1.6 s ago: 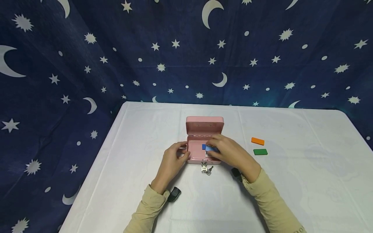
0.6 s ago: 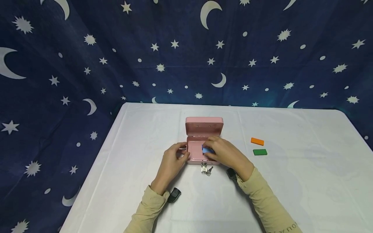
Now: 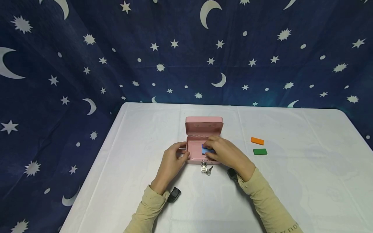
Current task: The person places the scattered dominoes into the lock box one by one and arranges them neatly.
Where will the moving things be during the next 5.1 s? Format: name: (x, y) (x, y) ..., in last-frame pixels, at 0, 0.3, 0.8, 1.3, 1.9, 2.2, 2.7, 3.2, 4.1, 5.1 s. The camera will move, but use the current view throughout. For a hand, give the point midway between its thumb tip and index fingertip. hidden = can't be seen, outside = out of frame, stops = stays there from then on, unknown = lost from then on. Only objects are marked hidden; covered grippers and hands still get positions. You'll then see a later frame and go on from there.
right hand: (206, 152) (209, 152) (213, 151) (220, 149) (231, 148) (238, 148) (244, 150) (250, 153) (256, 154) (251, 153)

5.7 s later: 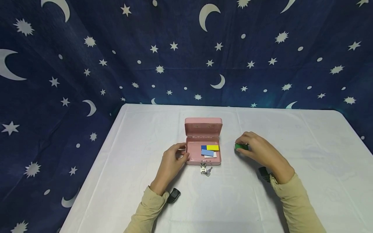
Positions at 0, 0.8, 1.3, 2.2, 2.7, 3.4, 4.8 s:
green domino: (242, 147) (228, 147) (222, 148) (212, 150) stops
right hand: (239, 149) (225, 149) (218, 150) (209, 152) (208, 152) (208, 152) (222, 146)

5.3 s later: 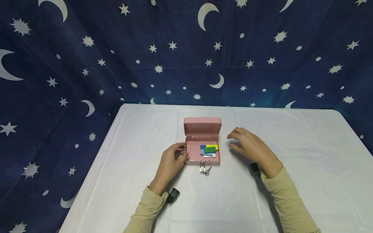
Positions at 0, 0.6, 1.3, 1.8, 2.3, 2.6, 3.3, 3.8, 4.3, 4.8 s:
orange domino: (255, 141) (255, 141) (255, 141) (254, 141) (254, 140) (253, 140) (243, 139) (236, 140) (229, 140) (221, 142)
right hand: (231, 143) (239, 140) (247, 140) (251, 141) (251, 142) (251, 143) (240, 141) (234, 141) (225, 142) (218, 144)

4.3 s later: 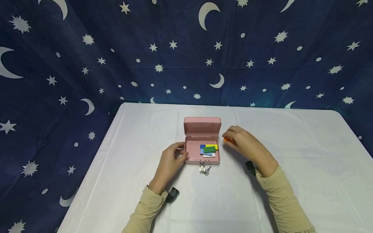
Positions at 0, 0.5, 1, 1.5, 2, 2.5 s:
orange domino: (229, 140) (221, 141) (213, 144) (208, 145) stops
right hand: (225, 141) (218, 144) (210, 145) (206, 146) stops

